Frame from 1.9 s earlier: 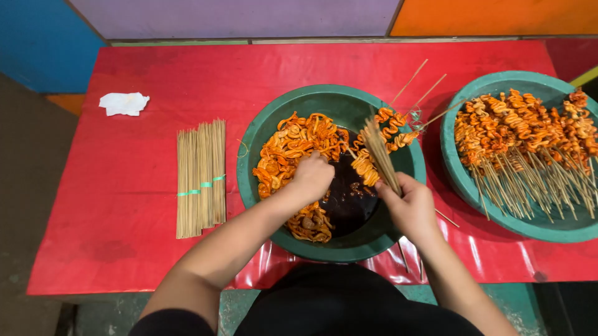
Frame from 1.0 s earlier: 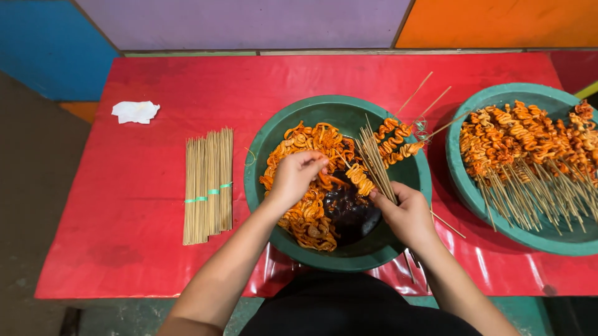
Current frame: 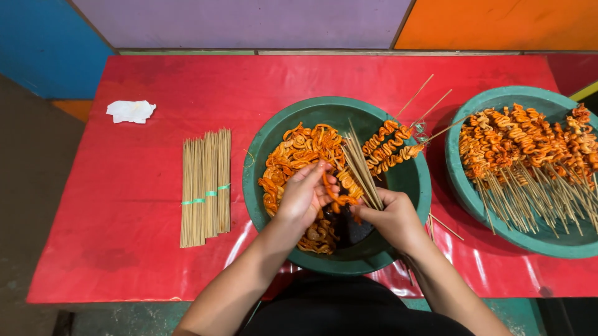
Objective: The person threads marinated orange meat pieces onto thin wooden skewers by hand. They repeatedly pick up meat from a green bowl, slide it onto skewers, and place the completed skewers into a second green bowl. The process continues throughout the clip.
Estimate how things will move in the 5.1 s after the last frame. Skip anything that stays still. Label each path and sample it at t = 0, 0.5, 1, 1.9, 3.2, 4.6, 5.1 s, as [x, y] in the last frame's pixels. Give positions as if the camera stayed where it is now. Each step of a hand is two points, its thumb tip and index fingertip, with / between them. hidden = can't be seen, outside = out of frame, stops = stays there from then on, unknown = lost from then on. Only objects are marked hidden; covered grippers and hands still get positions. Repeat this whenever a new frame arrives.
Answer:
handful of bare wooden skewers: [370, 190] [389, 198] [376, 205] [381, 199] [384, 203] [385, 199] [383, 197]
wooden skewer with coiled orange meat: [351, 186] [369, 191] [353, 199] [353, 194] [357, 202] [356, 193] [353, 192]
orange marinated meat strip: [336, 194] [365, 205] [320, 175] [322, 182] [332, 182] [344, 187] [342, 184]
left hand: [319, 164]/[328, 167] [289, 147]/[294, 149] [311, 170]/[316, 162] [328, 185]/[328, 168] [324, 183]/[325, 175] [319, 172]/[328, 177] [337, 177]/[341, 183]
right hand: [357, 210]/[356, 210] [375, 214]/[375, 215] [367, 215]/[370, 223] [366, 211]/[365, 212] [373, 218]/[372, 214] [372, 210]/[373, 206] [371, 209]/[370, 206]

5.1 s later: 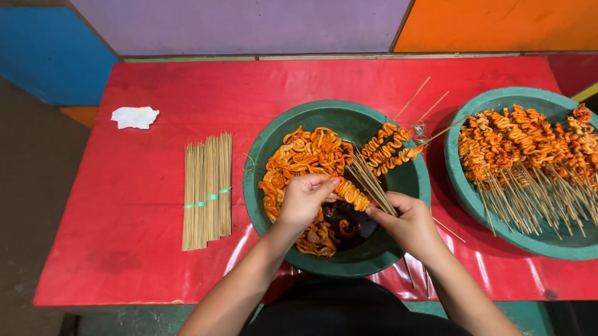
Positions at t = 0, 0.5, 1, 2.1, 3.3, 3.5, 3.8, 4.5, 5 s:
handful of bare wooden skewers: [382, 200] [385, 199] [387, 202] [397, 199] [384, 206] [383, 206] [384, 205] [399, 205] [398, 205]
wooden skewer with coiled orange meat: [352, 194] [353, 192] [358, 198] [373, 186] [357, 199] [356, 200] [356, 198] [367, 204] [365, 202]
orange marinated meat strip: [346, 228] [346, 228] [346, 228] [363, 211] [325, 179] [324, 179] [331, 172] [332, 184] [332, 180]
left hand: [336, 180]/[340, 186] [338, 178]/[341, 187] [345, 186]/[351, 192] [356, 210]/[359, 209] [321, 171]/[325, 163] [321, 169]/[325, 162] [327, 178]/[331, 168] [328, 180]/[339, 177] [325, 175]/[324, 171]
right hand: [370, 211]/[370, 208] [372, 211]/[371, 207] [373, 212]/[372, 211] [378, 217]/[378, 212] [375, 218]/[372, 222] [373, 219]/[373, 222] [373, 216]/[371, 218] [391, 218]/[385, 213] [388, 217]/[384, 214]

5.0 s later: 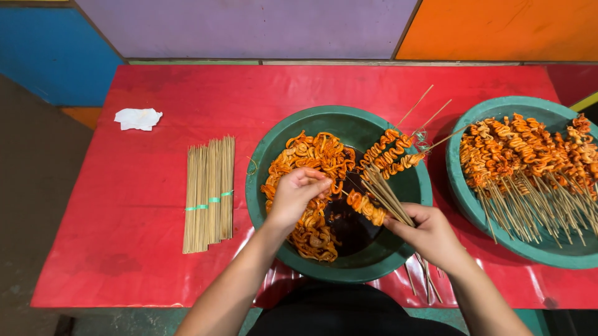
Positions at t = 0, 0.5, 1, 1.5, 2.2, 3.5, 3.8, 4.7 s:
wooden skewer with coiled orange meat: [366, 208] [364, 208] [360, 209] [363, 203] [363, 210] [356, 201] [362, 200] [349, 194]
orange marinated meat strip: [334, 186] [331, 181] [332, 183] [335, 186] [335, 197] [338, 185] [334, 185] [325, 176]
left hand: [327, 181]/[326, 177] [324, 180]/[327, 170] [327, 184]/[328, 175] [327, 190]/[328, 180] [322, 189]/[332, 185] [329, 192]/[334, 178] [321, 185]/[326, 177] [312, 172]/[320, 167]
right hand: [389, 224]/[385, 220] [383, 223]/[382, 221] [379, 225]/[377, 226] [385, 222]/[383, 220] [392, 228]/[389, 229] [377, 221]/[374, 222] [391, 222]/[388, 221] [377, 218]/[374, 216]

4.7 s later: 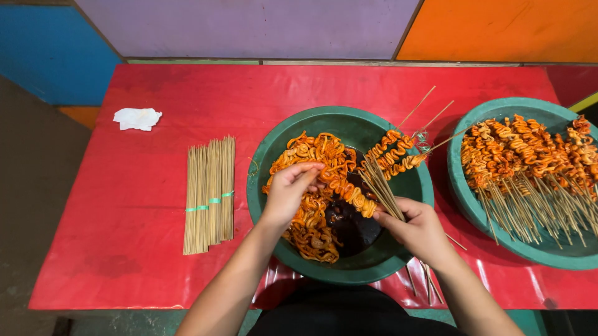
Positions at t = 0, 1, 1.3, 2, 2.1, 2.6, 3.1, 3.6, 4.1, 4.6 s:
handful of bare wooden skewers: [393, 207] [380, 199] [386, 200] [385, 201] [385, 200] [382, 200] [416, 174] [439, 137] [454, 119] [392, 205]
wooden skewer with coiled orange meat: [350, 192] [344, 180] [344, 181] [347, 187] [347, 187] [344, 188] [365, 172] [390, 169] [398, 153] [398, 153]
left hand: [314, 170]/[321, 166] [339, 183]/[333, 167] [344, 181]/[333, 162] [330, 168]/[312, 149] [331, 169]/[308, 150] [319, 165]/[308, 147] [315, 170]/[294, 150] [300, 173]/[292, 159] [305, 174]/[302, 160] [301, 176]/[300, 164]
right hand: [379, 217]/[376, 215] [368, 210]/[367, 207] [373, 211]/[373, 213] [372, 212]/[372, 213] [372, 212]/[372, 213] [370, 211]/[369, 214] [408, 186]/[414, 186] [422, 156]/[421, 153] [434, 130]/[444, 123] [393, 192]/[377, 199]

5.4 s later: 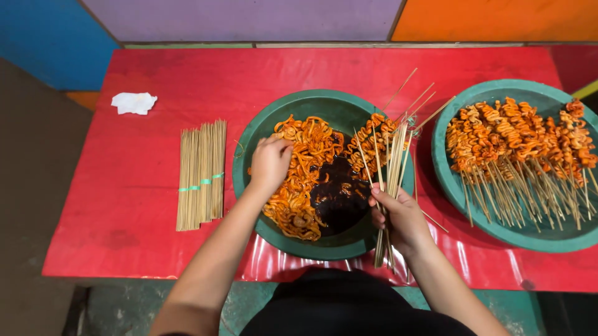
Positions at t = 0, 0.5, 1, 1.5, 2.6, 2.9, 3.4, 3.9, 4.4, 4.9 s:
handful of bare wooden skewers: [391, 191] [396, 172] [365, 168] [382, 165] [390, 191] [389, 191] [392, 194] [390, 192] [395, 186] [408, 187]
thin wooden skewer: [364, 162] [366, 155] [341, 158] [355, 144] [361, 182] [360, 183] [359, 183] [357, 180] [363, 181] [369, 186]
long orange marinated meat strip: hidden hidden [338, 174] [336, 179] [326, 175] [330, 163] [332, 164] [327, 166] [329, 172] [335, 175]
left hand: [290, 146]/[290, 143] [290, 151]/[288, 147] [334, 172]/[333, 168] [319, 170]/[318, 174] [327, 162]/[331, 153] [328, 159]/[329, 155] [334, 161]/[337, 154] [335, 163]/[336, 155] [333, 174]/[333, 162] [329, 172]/[336, 167]
right hand: [376, 189]/[374, 191] [383, 178]/[377, 181] [347, 181]/[346, 177] [365, 175]/[366, 178] [379, 204]/[376, 199] [381, 207]/[376, 202] [378, 204]/[377, 203] [375, 200]/[372, 195] [382, 195]/[378, 189] [393, 195]/[389, 192]

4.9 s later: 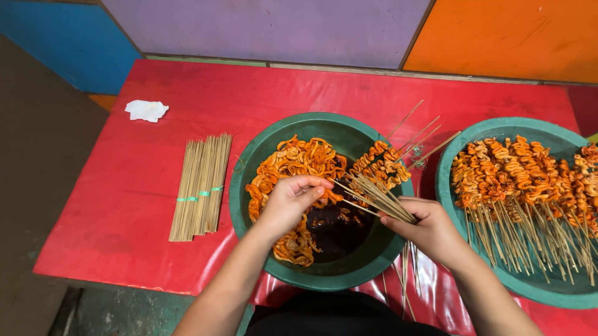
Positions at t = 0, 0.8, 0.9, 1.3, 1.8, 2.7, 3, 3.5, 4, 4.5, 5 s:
handful of bare wooden skewers: [402, 214] [391, 214] [392, 214] [382, 210] [402, 215] [390, 211] [397, 209] [407, 211] [398, 211] [392, 209] [405, 208]
thin wooden skewer: [362, 208] [357, 205] [357, 205] [353, 200] [361, 207] [354, 196] [358, 195] [360, 200] [358, 197] [355, 193] [362, 197]
long orange marinated meat strip: [329, 194] [328, 191] [328, 190] [339, 189] [333, 193] [340, 187] [346, 188] [346, 193] [347, 189] [348, 187] [356, 191]
left hand: [322, 190]/[330, 186] [322, 185]/[325, 177] [322, 189]/[325, 181] [330, 197]/[335, 184] [320, 188]/[328, 181] [331, 190]/[334, 179] [331, 192]/[331, 183] [327, 183]/[334, 174] [326, 175]/[330, 169] [329, 189]/[338, 176] [329, 187]/[331, 179]
right hand: [386, 221]/[382, 217] [376, 223]/[374, 217] [375, 223]/[373, 218] [366, 216]/[364, 209] [383, 223]/[380, 216] [373, 216]/[374, 212] [376, 213]/[377, 207] [386, 217]/[387, 214] [381, 217]/[383, 215] [375, 214]/[375, 209] [387, 215]/[385, 210]

